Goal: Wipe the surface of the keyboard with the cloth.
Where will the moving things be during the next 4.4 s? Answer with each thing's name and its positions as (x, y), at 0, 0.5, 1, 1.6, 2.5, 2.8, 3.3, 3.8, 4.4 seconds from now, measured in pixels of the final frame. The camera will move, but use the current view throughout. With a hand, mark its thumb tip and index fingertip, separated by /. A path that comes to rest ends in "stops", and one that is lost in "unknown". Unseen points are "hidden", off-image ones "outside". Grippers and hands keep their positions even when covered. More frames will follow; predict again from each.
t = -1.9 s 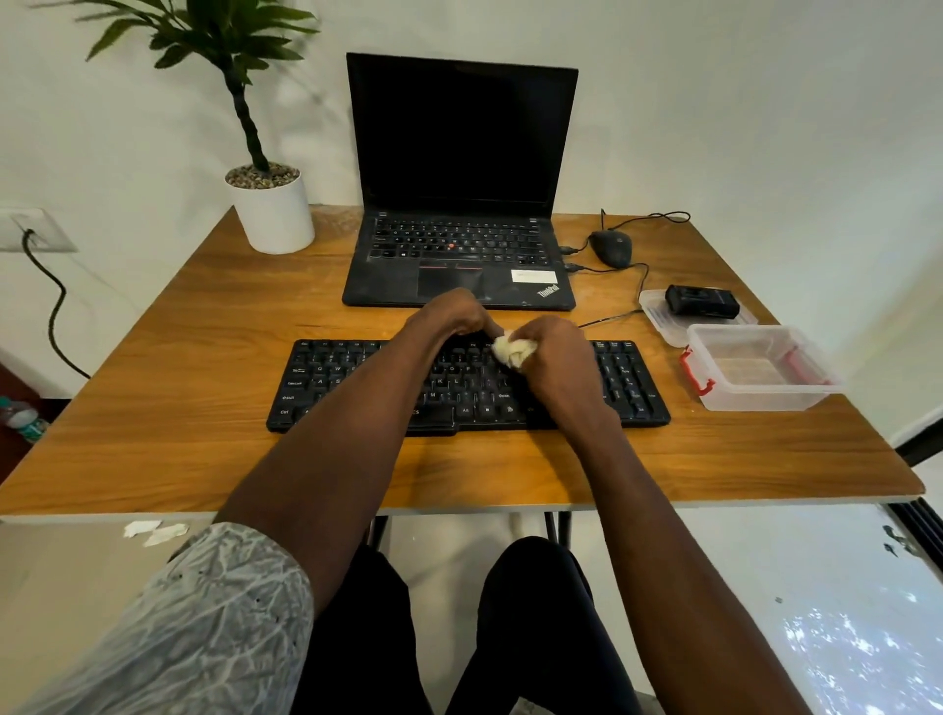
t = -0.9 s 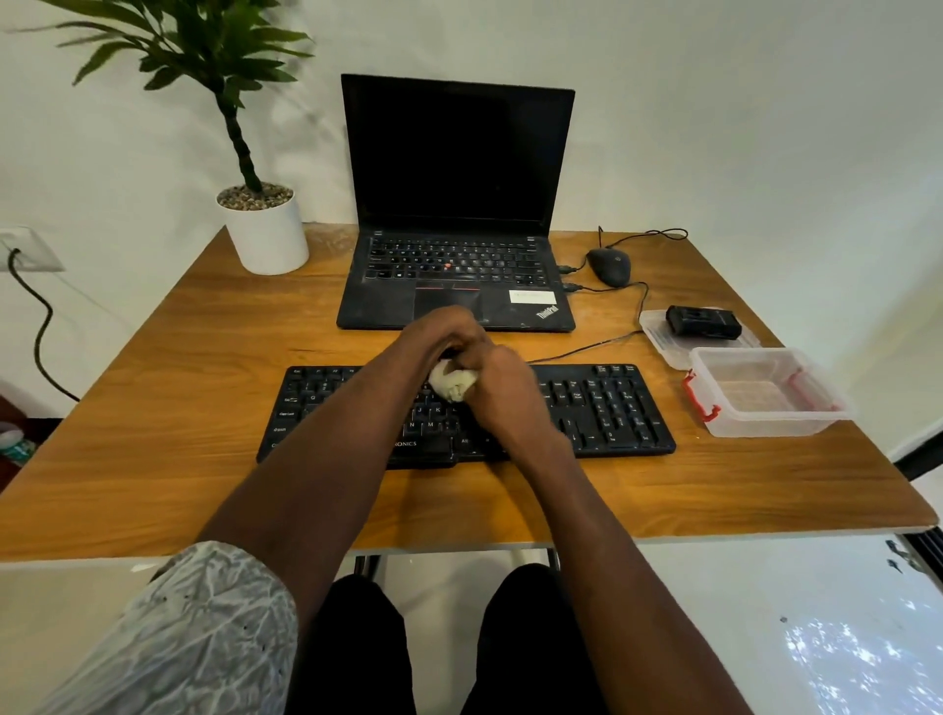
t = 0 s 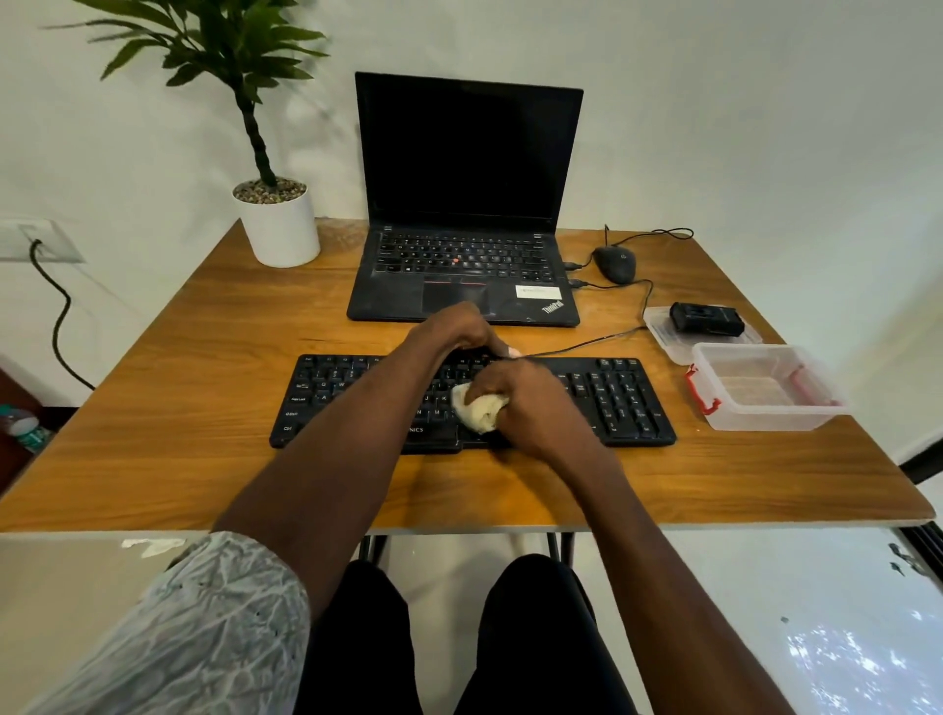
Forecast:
cream cloth: (477, 408) (494, 427) (520, 415) (525, 377) (421, 424) (375, 428) (315, 443) (343, 437) (402, 418)
black external keyboard: (473, 402) (473, 399) (472, 399) (473, 400) (501, 401) (484, 401) (489, 401) (491, 405) (499, 402)
left hand: (514, 358)/(488, 351) (513, 357)/(489, 351) (511, 358)/(487, 352) (513, 359)/(484, 351) (388, 341)/(369, 345) (334, 344)/(326, 357) (316, 342)/(315, 355) stops
right hand: (497, 409)/(468, 395) (512, 434)/(487, 413) (529, 418)/(518, 394) (538, 383)/(525, 360) (437, 428)/(420, 401) (389, 434)/(372, 405) (324, 446)/(316, 419) (352, 445)/(347, 412) (410, 421)/(411, 398)

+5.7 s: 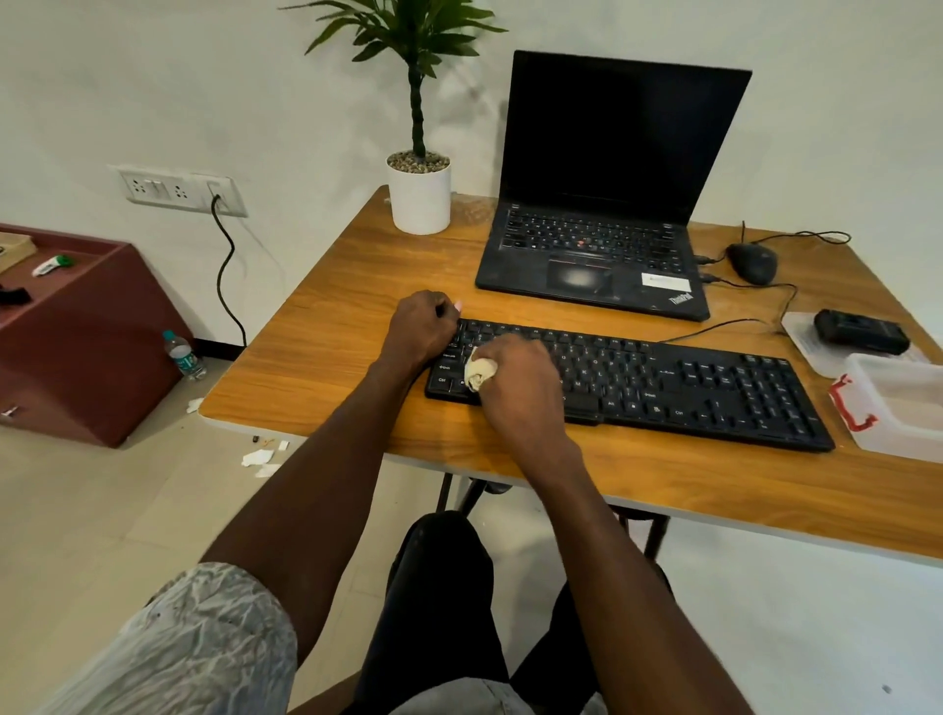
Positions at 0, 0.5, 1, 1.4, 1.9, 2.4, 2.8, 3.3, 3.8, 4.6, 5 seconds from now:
cream cloth: (479, 372) (561, 367) (629, 370) (496, 356) (433, 367) (616, 369) (450, 357) (594, 351) (584, 340) (460, 351) (463, 359)
right hand: (491, 374)/(477, 353) (567, 373)/(574, 352) (639, 378)/(647, 358) (511, 363)/(507, 337) (449, 374)/(429, 353) (630, 376)/(634, 351) (463, 366)/(455, 347) (606, 354)/(612, 340) (604, 345)/(608, 327) (483, 353)/(455, 340) (484, 356)/(453, 348)

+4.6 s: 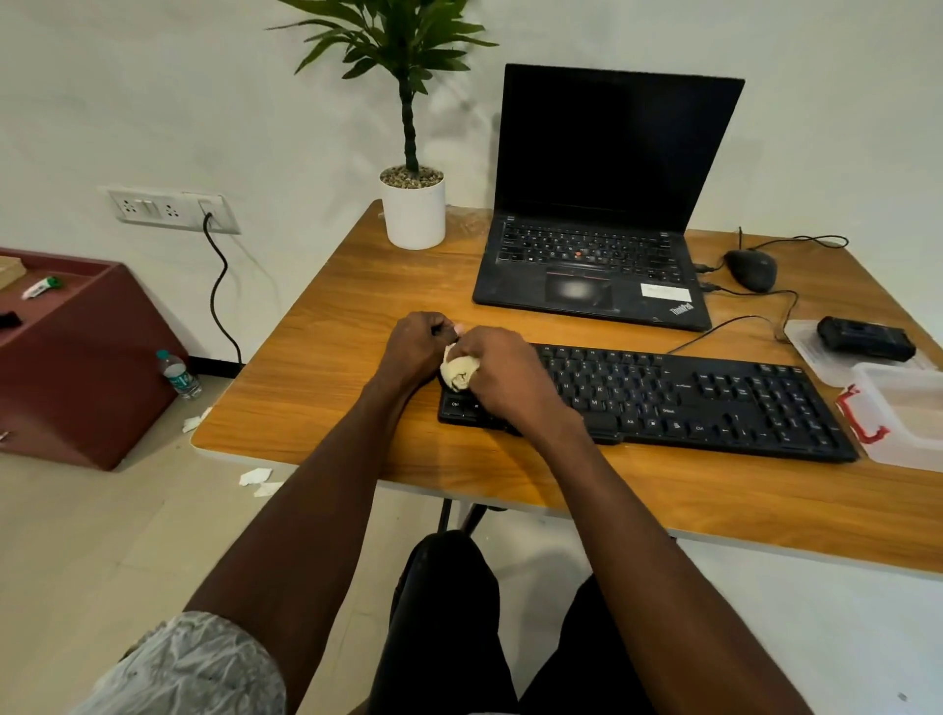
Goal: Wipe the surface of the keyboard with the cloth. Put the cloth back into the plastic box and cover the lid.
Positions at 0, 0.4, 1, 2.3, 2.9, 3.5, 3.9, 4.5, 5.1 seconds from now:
cream cloth: (458, 372) (462, 380) (487, 362) (573, 346) (655, 390) (762, 399) outside (880, 320) (901, 334)
black external keyboard: (641, 398) (643, 398) (640, 398) (658, 398) (624, 395) (612, 398) (615, 398) (604, 399) (640, 402)
left hand: (457, 325)/(444, 348) (458, 325)/(447, 346) (457, 325)/(447, 346) (520, 308)/(511, 318) (602, 347)/(572, 350) (680, 329)/(669, 335) (813, 346)/(801, 324) (803, 348)/(794, 338) (698, 346)/(693, 327)
right hand: (482, 373)/(453, 360) (483, 376)/(451, 368) (511, 364)/(482, 350) (590, 351)/(569, 334) (679, 400)/(649, 377) (775, 413)/(761, 383) outside (906, 331)/(900, 328) (798, 391)/(790, 358)

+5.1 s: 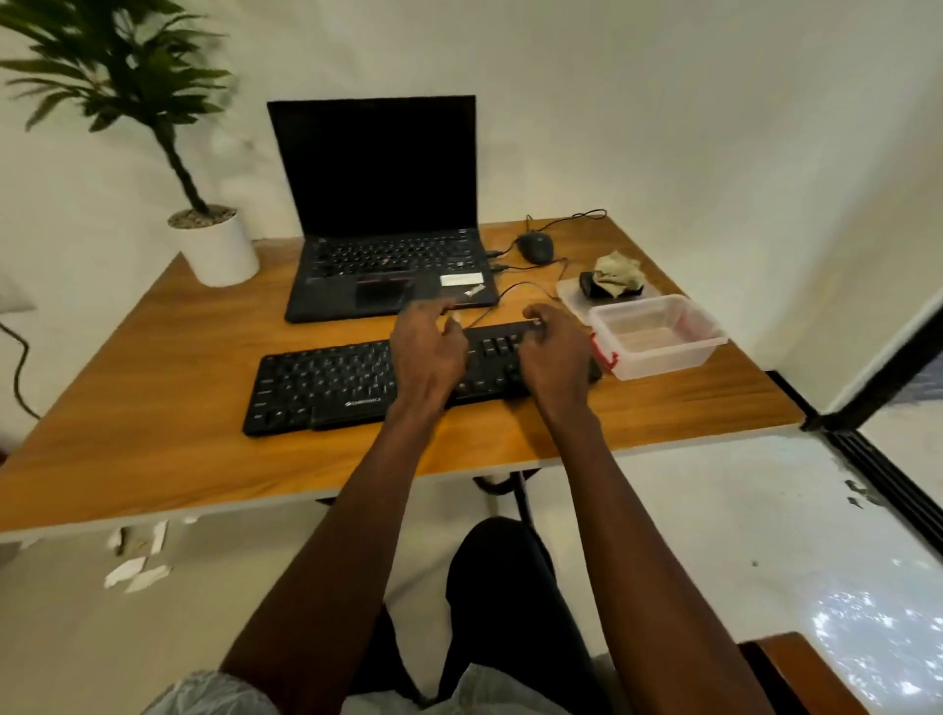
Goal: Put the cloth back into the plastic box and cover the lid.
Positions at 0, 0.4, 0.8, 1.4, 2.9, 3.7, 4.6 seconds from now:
cream cloth: (617, 273) (617, 273) (617, 273) (617, 273) (617, 273) (611, 272) (647, 339)
black external keyboard: (424, 373) (424, 372) (419, 371) (410, 343) (385, 344) stops
left hand: (454, 314)/(451, 300) (307, 377)/(255, 372) (296, 380)/(242, 384) (276, 349)/(249, 350) (314, 329)/(275, 327) (600, 280)/(601, 283) (612, 301)/(607, 310)
right hand: (534, 332)/(527, 308) (524, 360)/(560, 339) (522, 357)/(567, 344) (521, 331)/(549, 326) (495, 306)/(502, 300) (612, 292)/(620, 267) (618, 320)/(635, 330)

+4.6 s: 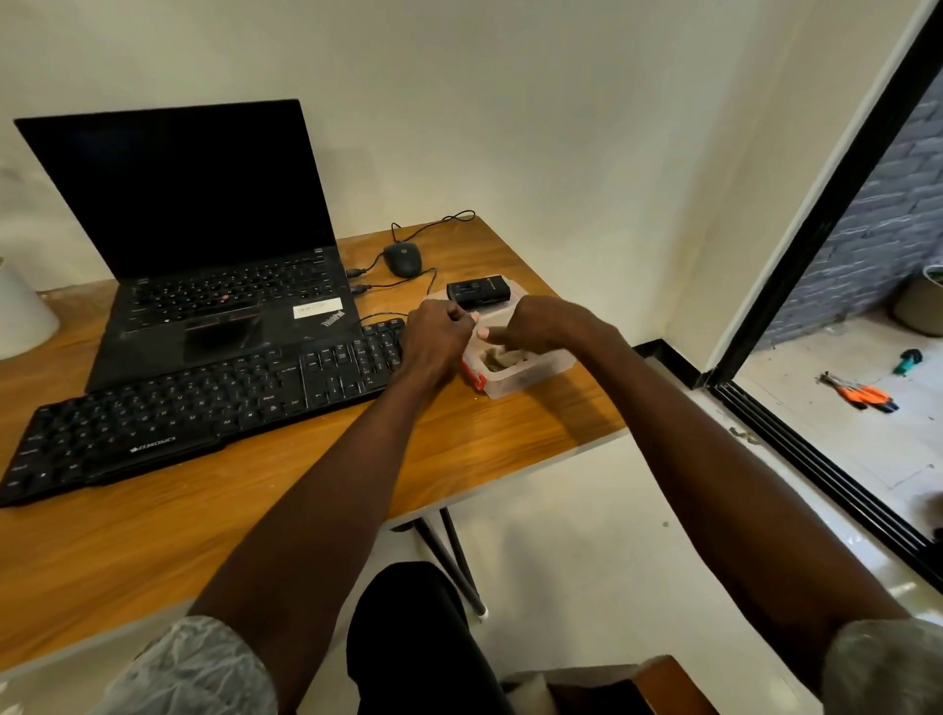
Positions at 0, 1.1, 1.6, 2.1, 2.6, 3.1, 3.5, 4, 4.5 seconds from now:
cream cloth: (505, 357) (522, 366) (522, 366) (522, 366) (522, 366) (522, 366) hidden hidden hidden
small black rectangular device: (479, 292) (506, 306) (513, 351) stops
translucent plastic lid: (479, 305) (479, 305) (479, 305) (483, 306) (479, 276) (507, 287) (514, 328) (515, 334) (517, 338)
left hand: (474, 315)/(472, 324) (471, 316)/(471, 330) (474, 315)/(472, 322) (439, 304)/(429, 309) (435, 273)/(429, 282) (458, 292)/(459, 287) (477, 348)/(466, 337) (463, 346)/(459, 352) (463, 364)/(460, 358)
right hand: (481, 336)/(503, 342) (531, 320)/(511, 293) (537, 352)/(515, 333) (506, 288)/(527, 292) (506, 240)/(522, 262) (562, 280)/(549, 271) (571, 313)/(561, 308) (566, 315)/(558, 307) (561, 329)/(562, 331)

